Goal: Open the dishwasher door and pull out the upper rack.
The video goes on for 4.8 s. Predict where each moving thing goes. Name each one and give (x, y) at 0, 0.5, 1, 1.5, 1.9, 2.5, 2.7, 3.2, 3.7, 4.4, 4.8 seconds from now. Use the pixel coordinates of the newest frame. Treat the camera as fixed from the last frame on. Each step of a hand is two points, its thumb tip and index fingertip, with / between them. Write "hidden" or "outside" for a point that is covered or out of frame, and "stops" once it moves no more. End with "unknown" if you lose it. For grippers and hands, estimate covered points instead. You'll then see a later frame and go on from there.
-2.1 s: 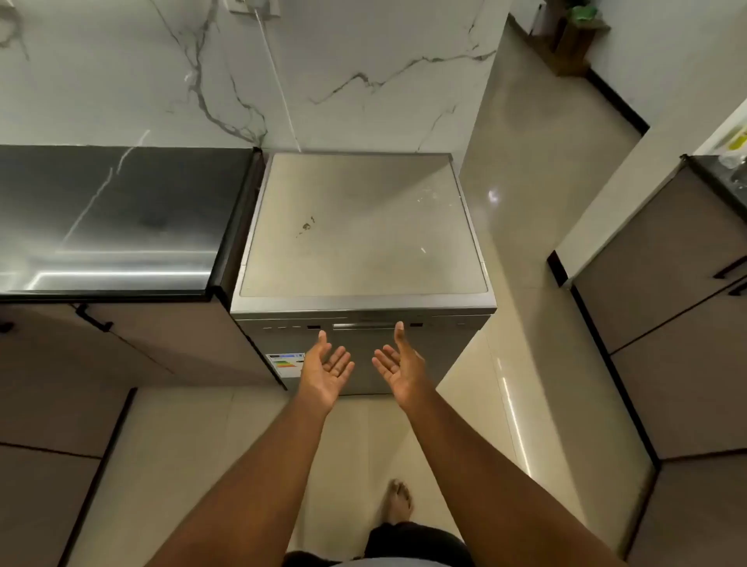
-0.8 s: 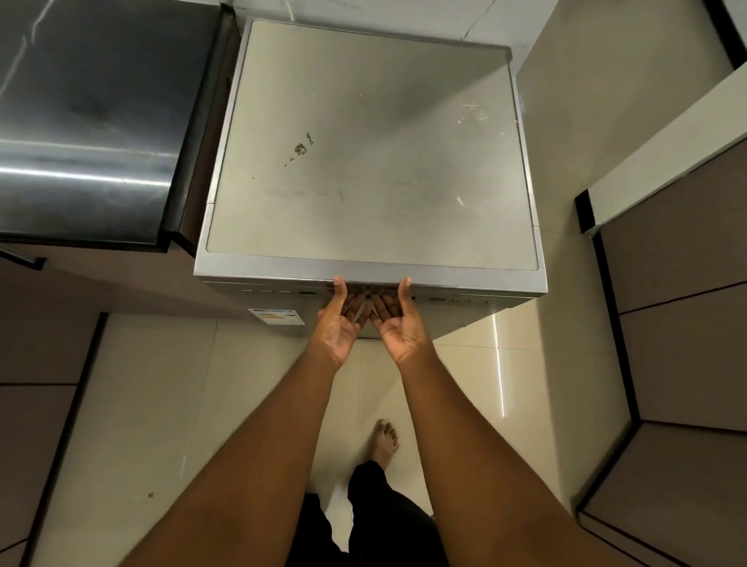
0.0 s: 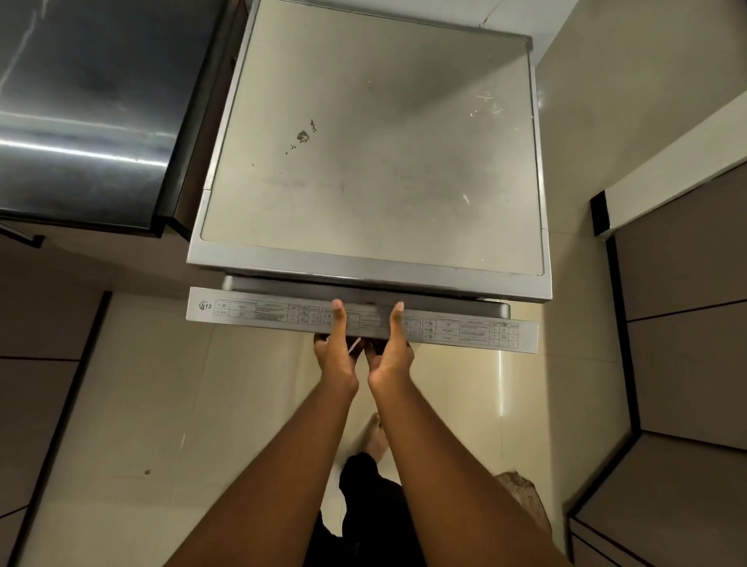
silver dishwasher door: (363, 318) (358, 349) (354, 392) (353, 402) (348, 423) (344, 427) (346, 420) (348, 406) (346, 410) (345, 421) (345, 421)
left hand: (348, 305)/(353, 314) (349, 346)/(340, 364) (310, 464)/(300, 444) (289, 496)/(287, 450) (290, 542)/(285, 496) outside/(292, 531) outside/(291, 528) (299, 556)/(295, 515) (307, 551)/(305, 523) outside outside
right hand: (380, 309)/(375, 319) (386, 352)/(390, 365) (370, 431)/(379, 447) (370, 474)/(377, 453) (373, 527)/(373, 496) outside/(365, 533) outside/(361, 527) (351, 553)/(356, 510) (342, 546)/(346, 526) outside outside

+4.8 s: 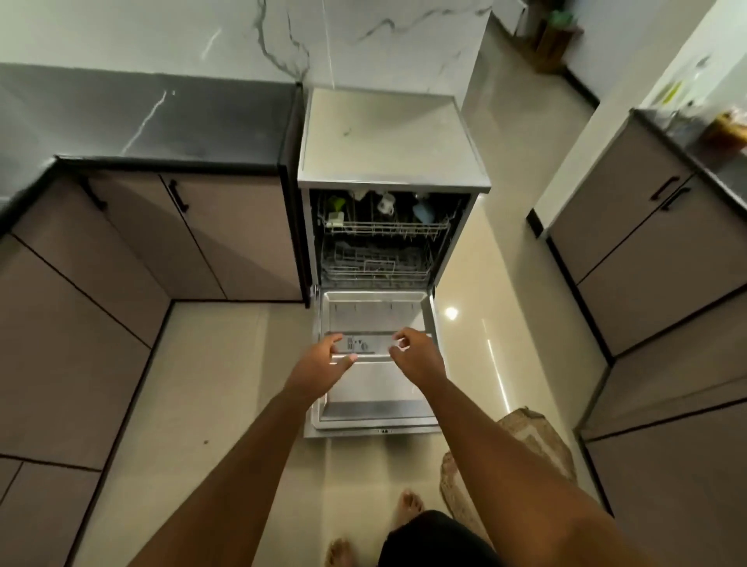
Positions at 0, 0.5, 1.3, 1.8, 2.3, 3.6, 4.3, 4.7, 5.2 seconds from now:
grey wire upper dish rack: (381, 214) (381, 214) (381, 214) (381, 214) (383, 216) (384, 235) (385, 253) (385, 261) (387, 270)
left hand: (354, 356)/(340, 335) (349, 289)/(330, 278) (370, 234)/(359, 226) (366, 259)/(361, 237) (369, 242)/(363, 218) (369, 294)/(360, 265) (370, 321)/(362, 296) (370, 336)/(362, 310) (372, 352)/(362, 326)
right hand: (391, 348)/(394, 342) (396, 292)/(397, 291) (398, 230)/(402, 224) (383, 253)/(394, 234) (390, 240)/(401, 220) (400, 293)/(405, 264) (400, 326)/(410, 292) (398, 340)/(412, 307) (399, 354)/(414, 321)

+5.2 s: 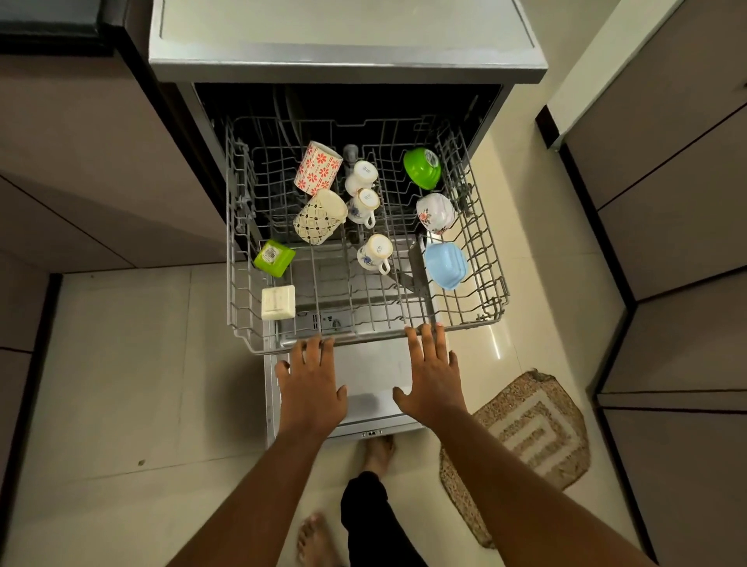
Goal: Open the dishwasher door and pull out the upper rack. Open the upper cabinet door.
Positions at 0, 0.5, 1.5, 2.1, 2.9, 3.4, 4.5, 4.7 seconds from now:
grey wire upper dish rack: (362, 234) (364, 250) (369, 247) (369, 237) stops
left hand: (346, 389)/(327, 344) (346, 422)/(327, 374) (336, 424)/(326, 372) (290, 370)/(286, 326) outside unknown
right hand: (392, 385)/(413, 326) (395, 413)/(418, 352) (385, 400)/(414, 351) (376, 358)/(400, 315) outside unknown

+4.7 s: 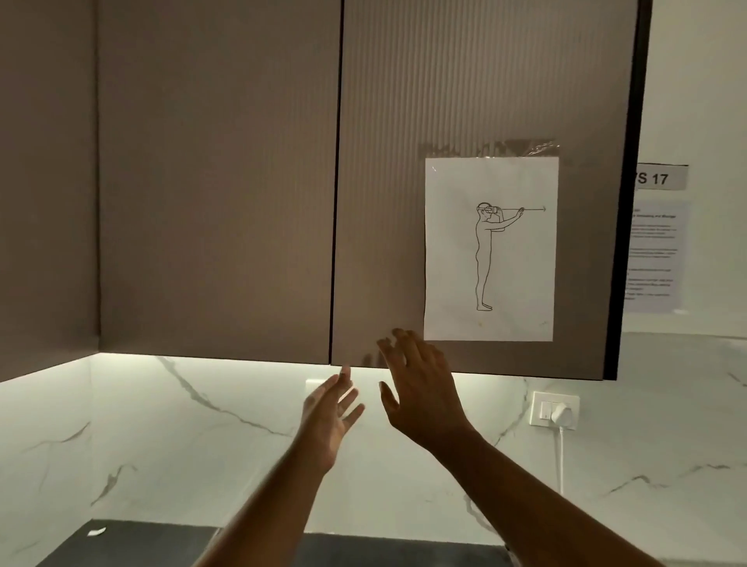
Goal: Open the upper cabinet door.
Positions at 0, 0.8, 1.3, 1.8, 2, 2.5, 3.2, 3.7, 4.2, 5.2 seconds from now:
brown cabinet door with taped drawing: (481, 187) (466, 212) (487, 188) (702, 112) outside outside outside outside outside outside
left hand: (349, 375)/(350, 376) (337, 378)/(345, 369) (352, 422)/(350, 404) outside outside outside outside outside outside unknown
right hand: (382, 386)/(387, 345) (378, 421)/(381, 368) (404, 451)/(411, 394) outside/(623, 470) outside outside outside outside outside unknown

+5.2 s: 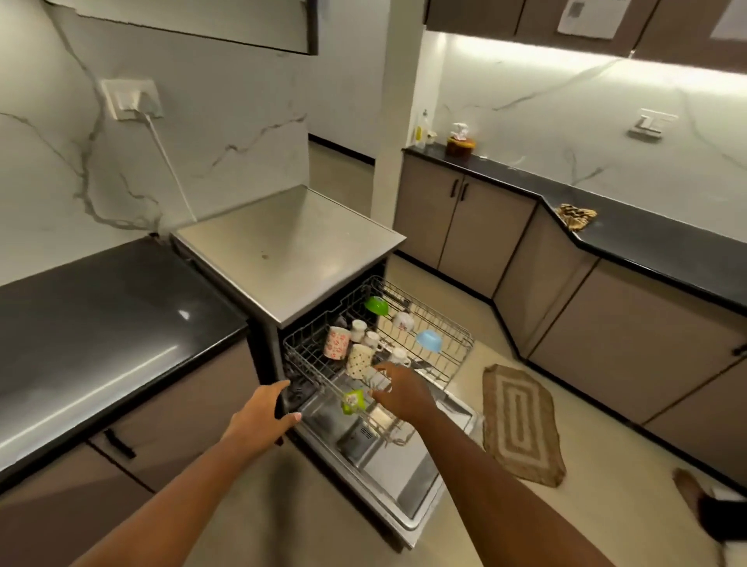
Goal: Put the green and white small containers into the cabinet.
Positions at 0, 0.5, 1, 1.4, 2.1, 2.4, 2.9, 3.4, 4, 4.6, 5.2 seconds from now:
small square green container: (354, 402) (354, 402) (354, 402) (354, 402) (359, 399) (363, 393) (378, 373) (312, 366) (24, 411) outside outside
small square white container: hidden (379, 420) (379, 420) (379, 420) (369, 426) (381, 416) (405, 372) (349, 353) (137, 358) outside outside
left hand: (300, 414)/(287, 380) (397, 396)/(380, 372) (389, 389)/(376, 369) (372, 392)/(367, 377) (356, 411)/(351, 388) (364, 406)/(356, 387) (391, 378)/(367, 366) (330, 374)/(295, 364) (58, 425)/(17, 393) outside outside
right hand: (367, 391)/(376, 366) (459, 406)/(450, 379) (438, 399)/(428, 379) (422, 397)/(411, 384) (386, 434)/(369, 423) (395, 418)/(380, 404) (411, 382)/(402, 360) (359, 364)/(341, 338) (147, 384)/(127, 343) outside outside

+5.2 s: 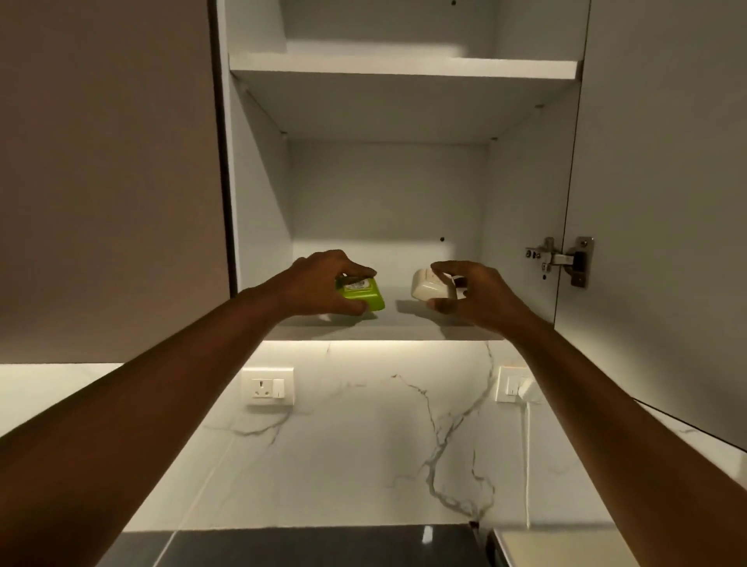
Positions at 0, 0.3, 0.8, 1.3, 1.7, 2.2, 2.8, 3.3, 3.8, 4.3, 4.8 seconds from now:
small square green container: (362, 293) (398, 297) (424, 297) (442, 297) (444, 290) (444, 287) (436, 287) (436, 287) (436, 287) (436, 287) hidden
small square white container: (432, 285) (451, 290) (456, 297) (455, 295) (459, 288) (459, 286) (469, 288) (469, 288) (469, 288) (469, 288) hidden
left hand: (368, 307)/(376, 271) (399, 301)/(407, 278) (430, 298)/(429, 275) (425, 292)/(426, 293) (440, 287)/(433, 284) (431, 288)/(430, 289) (419, 276)/(425, 269) (420, 282)/(412, 266) (433, 354)/(422, 325) outside unknown
right hand: (430, 305)/(434, 265) (449, 304)/(441, 278) (469, 307)/(458, 281) (465, 299)/(464, 295) (462, 288)/(462, 281) (456, 286)/(463, 275) (476, 271)/(467, 263) (455, 287)/(457, 277) (474, 336)/(487, 319) outside unknown

